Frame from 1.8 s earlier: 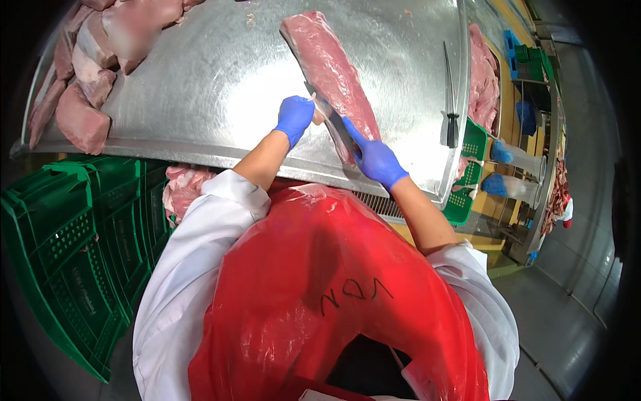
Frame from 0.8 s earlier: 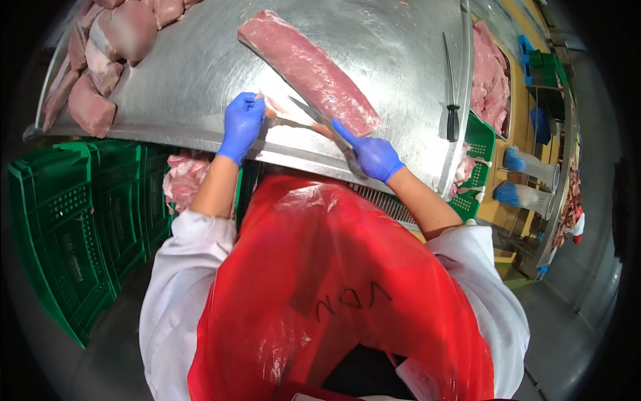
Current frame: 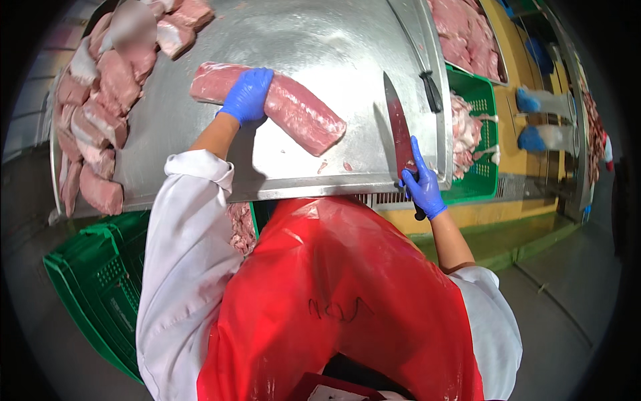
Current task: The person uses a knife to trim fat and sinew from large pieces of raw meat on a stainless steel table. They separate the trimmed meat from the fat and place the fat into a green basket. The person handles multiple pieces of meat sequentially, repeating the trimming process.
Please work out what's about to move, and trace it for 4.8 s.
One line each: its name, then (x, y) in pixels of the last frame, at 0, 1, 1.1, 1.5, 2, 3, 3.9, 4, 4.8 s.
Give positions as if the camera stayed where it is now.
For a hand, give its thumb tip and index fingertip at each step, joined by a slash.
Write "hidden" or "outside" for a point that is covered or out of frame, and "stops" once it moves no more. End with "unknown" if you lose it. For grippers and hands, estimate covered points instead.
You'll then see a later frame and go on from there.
large black-handled knife: (403, 145) (425, 161) (425, 159) (393, 120) (347, 121) (305, 116) (253, 119) (251, 142) (217, 161)
long pork loin: (272, 98) (271, 80) (270, 78) (268, 89) (265, 96) (254, 90) stops
wide strip of fat: hidden hidden hidden hidden (325, 52) (301, 50) (268, 66) (256, 68) (197, 115)
left hand: (268, 101)/(272, 73) (328, 72)/(314, 58) (339, 62)/(324, 56) (307, 56)/(302, 62) (307, 58)/(302, 65) (300, 30)/(300, 34) (291, 7)/(296, 13) (286, 1)/(292, 8) outside
right hand: (405, 173)/(414, 139) (418, 177)/(439, 152) (419, 173)/(440, 148) (390, 136)/(403, 109) (343, 114)/(338, 82) (300, 117)/(299, 84) (250, 122)/(248, 86) (251, 141)/(249, 103) (210, 154)/(212, 118)

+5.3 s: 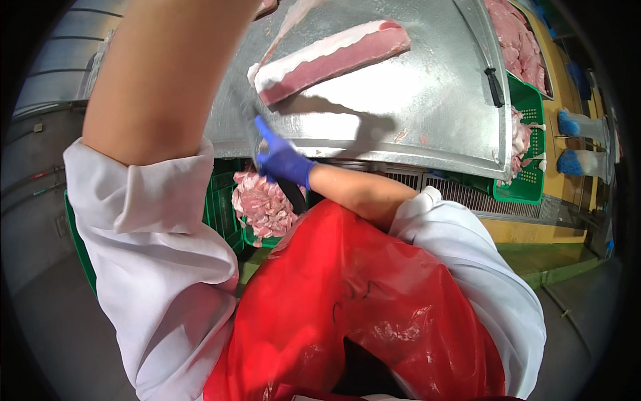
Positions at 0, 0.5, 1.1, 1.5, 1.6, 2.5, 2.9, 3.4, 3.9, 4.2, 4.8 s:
large black-handled knife: (264, 145) (436, 165) (401, 109) (426, 125) (460, 97) (570, 99) (466, 79) (403, 82) (388, 57) (378, 73) (355, 89)
long pork loin: (329, 58) (329, 58) (329, 58) (329, 58) (329, 58) (329, 56) (332, 62) (330, 64) (347, 64) (326, 57) (326, 57)
wide strip of fat: (292, 18) (484, 65) (448, 83) (449, 84) (449, 84) (546, 110) hidden hidden hidden hidden hidden
small lean meat scrap: hidden hidden (393, 108) (299, 102) (265, 151) hidden hidden hidden hidden hidden hidden
long thin strip of fat and sinew: hidden hidden hidden hidden hidden hidden hidden hidden (385, 37) (376, 28) (365, 20)
right hand: (259, 147)/(261, 111) (452, 177)/(434, 145) (419, 130)/(403, 101) (440, 137)/(429, 111) (463, 114)/(460, 86) (564, 106)/(579, 91) (463, 85)/(479, 66) (404, 87)/(406, 62) (386, 63)/(392, 43) (376, 72)/(379, 49) (355, 82)/(362, 54)

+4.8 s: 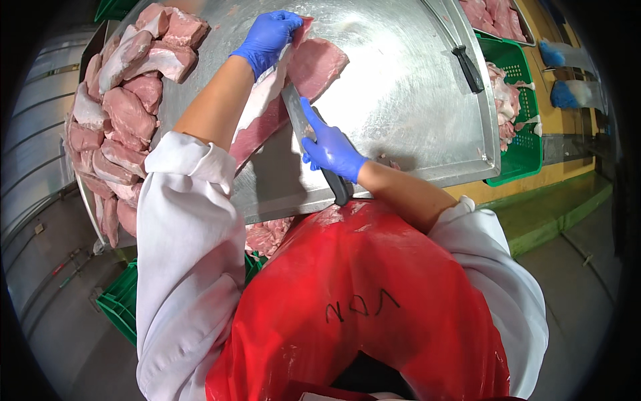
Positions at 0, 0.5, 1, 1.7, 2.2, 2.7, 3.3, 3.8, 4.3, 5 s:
large black-handled knife: (306, 135) (283, 110) (275, 171) (250, 183) (220, 170) (279, 197) (424, 133) (396, 97) (417, 105) (446, 109)
long thin strip of fat and sinew: (292, 42) (289, 40) (241, 85) (187, 126) (192, 113) (202, 88) (325, 128) (341, 150) (325, 114) (342, 121)
triangular meat scrap: hidden hidden hidden hidden hidden hidden (399, 72) (399, 72) (365, 74) (406, 47)
left hand: (302, 22)/(305, 25) (289, 18)/(293, 26) (242, 5)/(249, 9) (133, 17)/(145, 9) unknown
right hand: (303, 129)/(302, 87) (280, 113)/(279, 74) (270, 165)/(263, 120) (257, 189)/(240, 152) (214, 181)/(208, 141) (293, 202)/(270, 185) (436, 144)/(427, 120) (411, 114)/(402, 92) (431, 125)/(423, 102) (456, 117)/(447, 113)

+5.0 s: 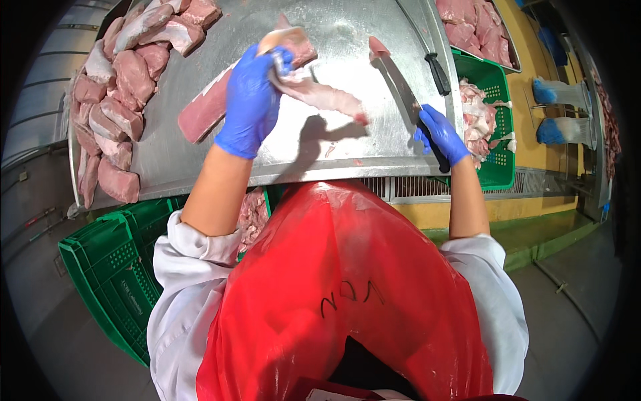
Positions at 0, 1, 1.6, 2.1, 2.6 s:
large black-handled knife: (411, 105) (326, 125) (339, 111) (465, 140) (479, 195)
long thin strip of fat and sinew: (301, 85) (285, 121) (260, 114) (464, 28) (477, 71)
triangular meat scrap: (379, 48) (409, 69) stops
small pink meat scrap: hidden (307, 93) (327, 92) (366, 138) (366, 138)
left hand: (271, 59)/(283, 51) (308, 135)/(310, 140) (229, 105)/(233, 111) unknown
right hand: (419, 112)/(412, 111) (352, 140)/(337, 123) (359, 122)/(345, 104) (472, 162)/(448, 149) (476, 216)/(464, 199)

